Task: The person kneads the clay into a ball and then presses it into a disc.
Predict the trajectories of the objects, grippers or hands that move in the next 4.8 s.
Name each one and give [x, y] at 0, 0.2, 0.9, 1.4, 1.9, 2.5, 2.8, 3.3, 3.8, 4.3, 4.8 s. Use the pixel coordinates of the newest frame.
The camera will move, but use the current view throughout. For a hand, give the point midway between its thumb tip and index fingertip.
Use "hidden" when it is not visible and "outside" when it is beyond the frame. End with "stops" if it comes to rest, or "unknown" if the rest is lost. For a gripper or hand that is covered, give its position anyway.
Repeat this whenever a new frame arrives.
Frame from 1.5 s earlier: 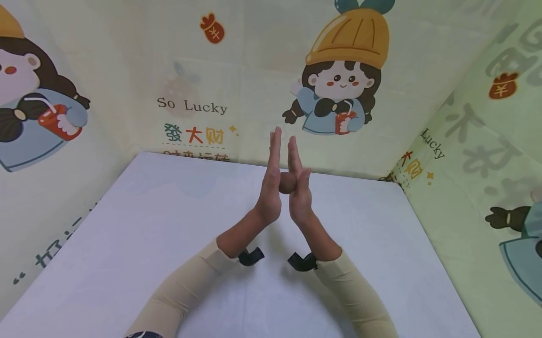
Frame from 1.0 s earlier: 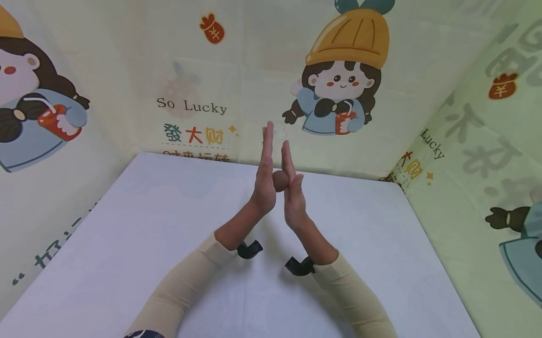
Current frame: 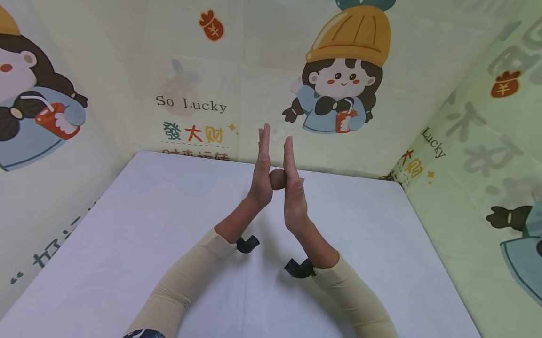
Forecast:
brown clay ball: [277, 179] [281, 181] [292, 185] [297, 187] [295, 187] [289, 184] [283, 182] [277, 180] [281, 183] [289, 186] [295, 188]
left hand: [266, 139] [271, 142] [286, 156] [292, 163] [288, 160] [279, 148] [272, 139] [265, 132] [271, 141] [282, 152] [289, 161]
right hand: [294, 157] [296, 156] [310, 150] [319, 146] [313, 149] [306, 153] [299, 157] [293, 162] [299, 161] [308, 155] [316, 148]

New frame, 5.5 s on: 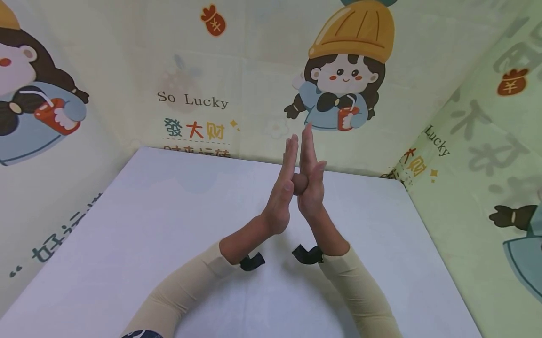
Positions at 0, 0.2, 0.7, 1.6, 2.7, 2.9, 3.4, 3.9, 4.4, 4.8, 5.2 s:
brown clay ball: [299, 184] [297, 183] [287, 182] [276, 177] [285, 181] [289, 181] [296, 184] [291, 185] [281, 182] [275, 180] [273, 177]
right hand: [317, 142] [313, 145] [303, 150] [290, 161] [302, 156] [307, 150] [315, 142] [305, 146] [292, 154] [286, 160] [286, 165]

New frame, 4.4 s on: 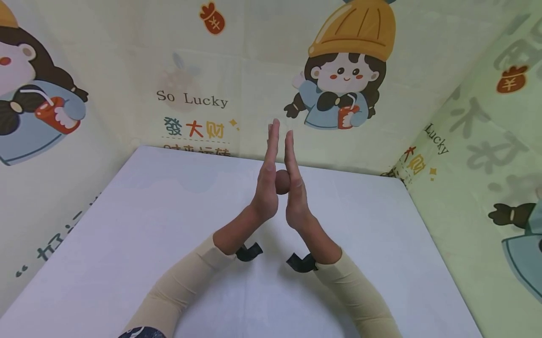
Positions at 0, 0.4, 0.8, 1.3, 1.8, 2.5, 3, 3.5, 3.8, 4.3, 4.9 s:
brown clay ball: [282, 182] [276, 179] [274, 177] [275, 178] [285, 180] [297, 185] [297, 185] [287, 184] [279, 180] [275, 177] [280, 175]
left hand: [273, 141] [263, 129] [259, 123] [265, 128] [280, 145] [292, 162] [291, 162] [277, 147] [267, 135] [263, 128] [272, 135]
right hand: [293, 153] [287, 160] [287, 164] [290, 166] [299, 155] [317, 141] [311, 142] [300, 150] [293, 156] [290, 160] [295, 153]

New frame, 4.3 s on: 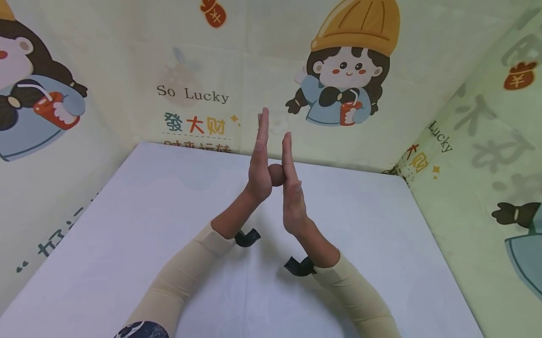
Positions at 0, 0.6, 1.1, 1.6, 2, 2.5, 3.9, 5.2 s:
brown clay ball: [276, 175] [280, 172] [293, 177] [298, 178] [293, 178] [287, 177] [280, 174] [301, 182]
left hand: [264, 125] [273, 132] [289, 146] [290, 153] [286, 149] unknown
right hand: [291, 157] [296, 150] [312, 138] [314, 133] [307, 137] [299, 144] [295, 157] [319, 138]

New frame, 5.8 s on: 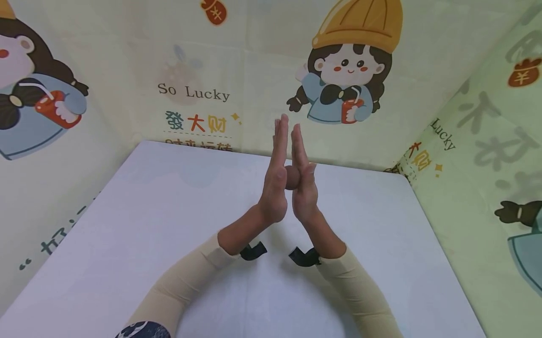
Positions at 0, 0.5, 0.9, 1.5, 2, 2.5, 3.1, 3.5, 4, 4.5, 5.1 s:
brown clay ball: [292, 177] [284, 174] [282, 172] [286, 174] [291, 176] [298, 179] [300, 180] [294, 178] [284, 175] [279, 172] [277, 172]
left hand: [282, 142] [272, 123] [271, 123] [279, 133] [285, 145] [292, 155] [293, 157] [286, 147] [271, 129] [262, 118] [266, 125]
right hand: [304, 144] [296, 153] [298, 155] [303, 152] [310, 144] [319, 136] [317, 136] [309, 142] [296, 151] [292, 156] [292, 154]

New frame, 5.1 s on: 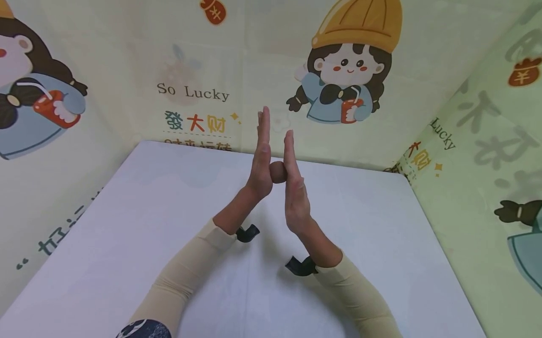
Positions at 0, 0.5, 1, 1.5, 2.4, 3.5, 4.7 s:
brown clay ball: [278, 172] [282, 173] [292, 177] [297, 180] [286, 178] [278, 168] [295, 177]
left hand: [266, 124] [274, 135] [286, 149] [291, 155] [277, 139] [266, 122] [290, 150]
right hand: [293, 154] [300, 148] [311, 140] [315, 136] [296, 145] [291, 149] [311, 135]

